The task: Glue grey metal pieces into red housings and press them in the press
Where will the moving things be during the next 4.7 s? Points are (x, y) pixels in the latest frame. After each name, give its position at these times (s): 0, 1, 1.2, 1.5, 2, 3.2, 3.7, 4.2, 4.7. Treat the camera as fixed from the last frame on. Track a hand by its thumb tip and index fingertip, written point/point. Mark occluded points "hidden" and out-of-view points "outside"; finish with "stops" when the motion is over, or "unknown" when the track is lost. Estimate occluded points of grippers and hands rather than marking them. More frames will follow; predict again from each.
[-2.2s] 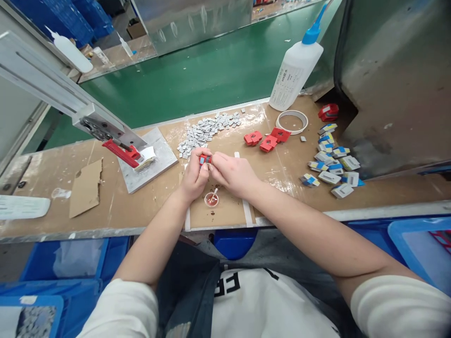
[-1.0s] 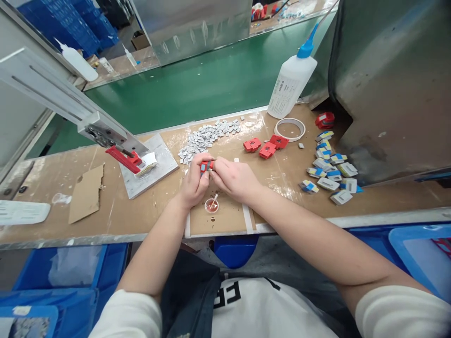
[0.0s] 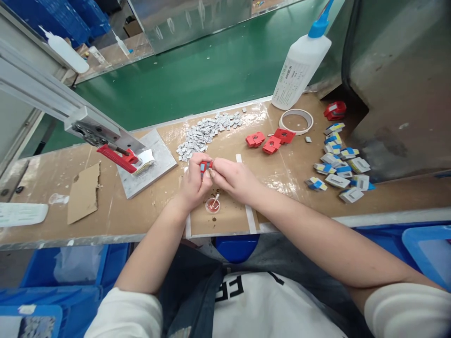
left hand: (209, 172)/(210, 161) (196, 152)/(206, 164) (196, 154)/(207, 165) (197, 157)/(207, 167) (198, 163)/(207, 169) (210, 177)/(212, 166) (209, 177)/(210, 164) (209, 179)/(210, 167) (210, 165)/(213, 157)
right hand: (210, 172)/(215, 179) (206, 168)/(211, 173) (206, 170)/(210, 174) (207, 172)/(211, 176) (208, 174)/(212, 179) (215, 176)/(219, 180) (214, 175)/(218, 180) (214, 177)/(218, 181) (219, 161)/(222, 169)

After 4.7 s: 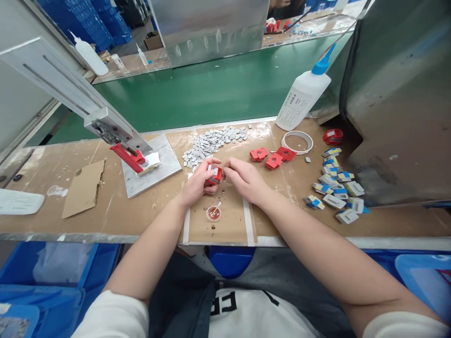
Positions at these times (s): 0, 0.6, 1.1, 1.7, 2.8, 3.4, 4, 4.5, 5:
red toy housing with blue windows: (215, 175) (204, 171) (209, 178) (210, 179) (206, 174) (211, 180) stops
thin glue applicator stick: (217, 207) (217, 207) (217, 207) (217, 207) (220, 205) (224, 172) (224, 176) (218, 206) (217, 207)
left hand: (216, 172)/(219, 166) (203, 166)/(209, 162) (210, 185)/(214, 171) (213, 184)/(215, 174) (220, 187)/(214, 167) (223, 192)/(218, 173) stops
right hand: (224, 169)/(227, 177) (218, 182)/(227, 187) (216, 184)/(219, 184) (217, 184)/(220, 187) (222, 207)/(235, 207) (228, 169)/(240, 177) (223, 176)/(236, 183) (221, 203)/(236, 204) (219, 207)/(233, 208)

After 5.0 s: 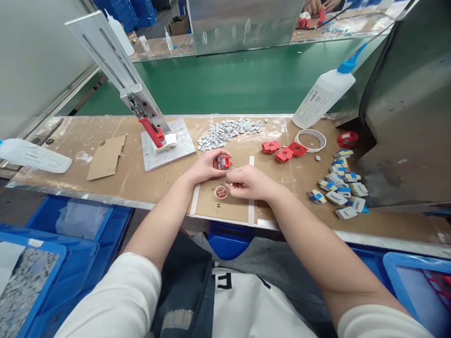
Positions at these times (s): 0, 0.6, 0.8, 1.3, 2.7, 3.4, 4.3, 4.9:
red toy housing with blue windows: (222, 161) (224, 164) (225, 164) (224, 164) (221, 151) (221, 153) (208, 154) (187, 187)
thin glue applicator stick: (225, 186) (236, 157) (236, 159) (235, 164) (227, 190) (227, 190) (227, 190) hidden
grey, blue and yellow toy part: (316, 196) (316, 196) (316, 196) (316, 196) (305, 185) (228, 148) (209, 144) (184, 176)
left hand: (231, 174)/(231, 159) (233, 177)/(231, 160) (233, 177)/(232, 161) (232, 176)/(231, 160) (232, 160)/(228, 146) (229, 160)/(226, 146) (220, 155)/(212, 138) (195, 203)/(180, 179)
right hand: (228, 185)/(241, 188) (240, 155)/(252, 164) (239, 155)/(250, 163) (240, 160)/(250, 166) (295, 185)/(294, 178) (224, 151)/(226, 144) (206, 147)/(207, 138) (186, 197)/(200, 182)

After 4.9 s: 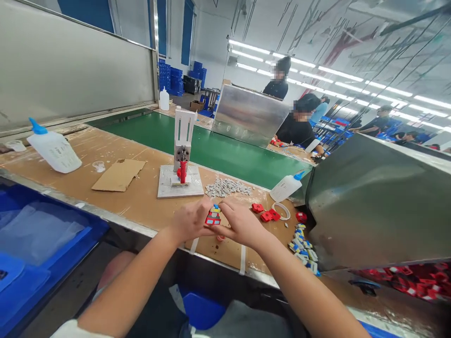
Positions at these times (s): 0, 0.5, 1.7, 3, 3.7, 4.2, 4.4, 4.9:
red toy housing with blue windows: (213, 219) (212, 247) (223, 243) (168, 215) (156, 215) (168, 220) (177, 227) (181, 219)
grey, blue and yellow toy part: (215, 209) (221, 232) (236, 233) (162, 208) (150, 215) (166, 223) (173, 225) (182, 224)
red press lever: (183, 172) (183, 172) (183, 172) (189, 144) (175, 175) stops
left hand: (222, 232)/(213, 211) (217, 267)/(218, 233) (239, 250)/(237, 229) (171, 219)/(170, 203) (153, 209)/(165, 219) (167, 215)/(175, 227) (170, 214)/(180, 232) (180, 216)/(183, 228)
right hand: (210, 227)/(218, 218) (208, 258)/(220, 236) (231, 245)/(232, 229) (190, 146)/(178, 155) (165, 205)/(172, 204) (175, 228)/(188, 232) (183, 229)/(190, 238) (186, 231)/(196, 234)

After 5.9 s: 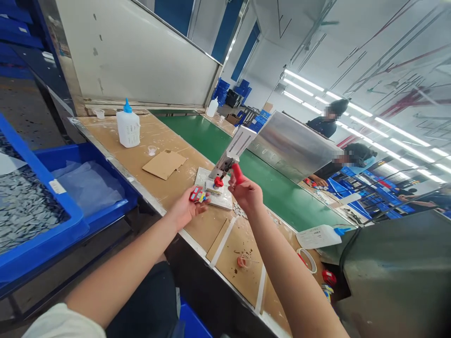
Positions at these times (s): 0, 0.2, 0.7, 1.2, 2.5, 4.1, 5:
red toy housing with blue windows: (197, 195) (203, 181) (202, 171) (207, 175) (218, 181) (215, 179) (215, 179)
red toy housing assembly: (218, 182) (218, 182) (219, 182) (225, 190) (297, 203) stops
grey, blue and yellow toy part: (204, 198) (208, 184) (207, 182) hidden hidden hidden hidden
red press lever: (237, 174) (247, 139) (246, 140) (246, 140) (233, 180) (225, 180) (225, 180)
left hand: (196, 186)/(202, 187) (203, 177)/(204, 171) (207, 171)/(205, 166) (212, 179)/(208, 168) (221, 186)/(217, 178) (210, 171)/(212, 171) (149, 164)/(153, 160)
right hand: (239, 183)/(230, 174) (248, 162)/(243, 146) (222, 182)/(227, 178) (217, 196)/(223, 194) (232, 184)/(227, 177) (288, 216)/(285, 215) (289, 245)/(283, 236)

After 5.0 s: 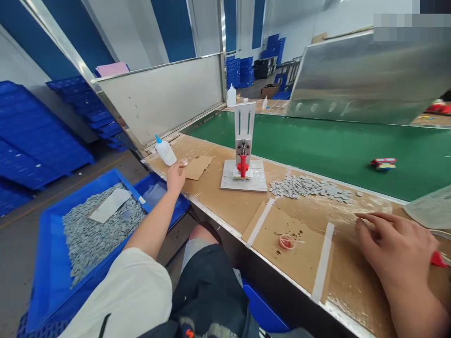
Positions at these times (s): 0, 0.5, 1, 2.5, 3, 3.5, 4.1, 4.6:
translucent plastic strip: hidden hidden hidden (223, 173) (332, 209) (301, 213) (329, 222) (330, 220)
translucent plastic bag: (155, 194) (153, 198) (154, 194) hidden hidden (171, 198) (179, 203) (179, 203)
left hand: (181, 172)/(183, 168) (177, 194)/(174, 193) (170, 199)/(168, 196) unknown

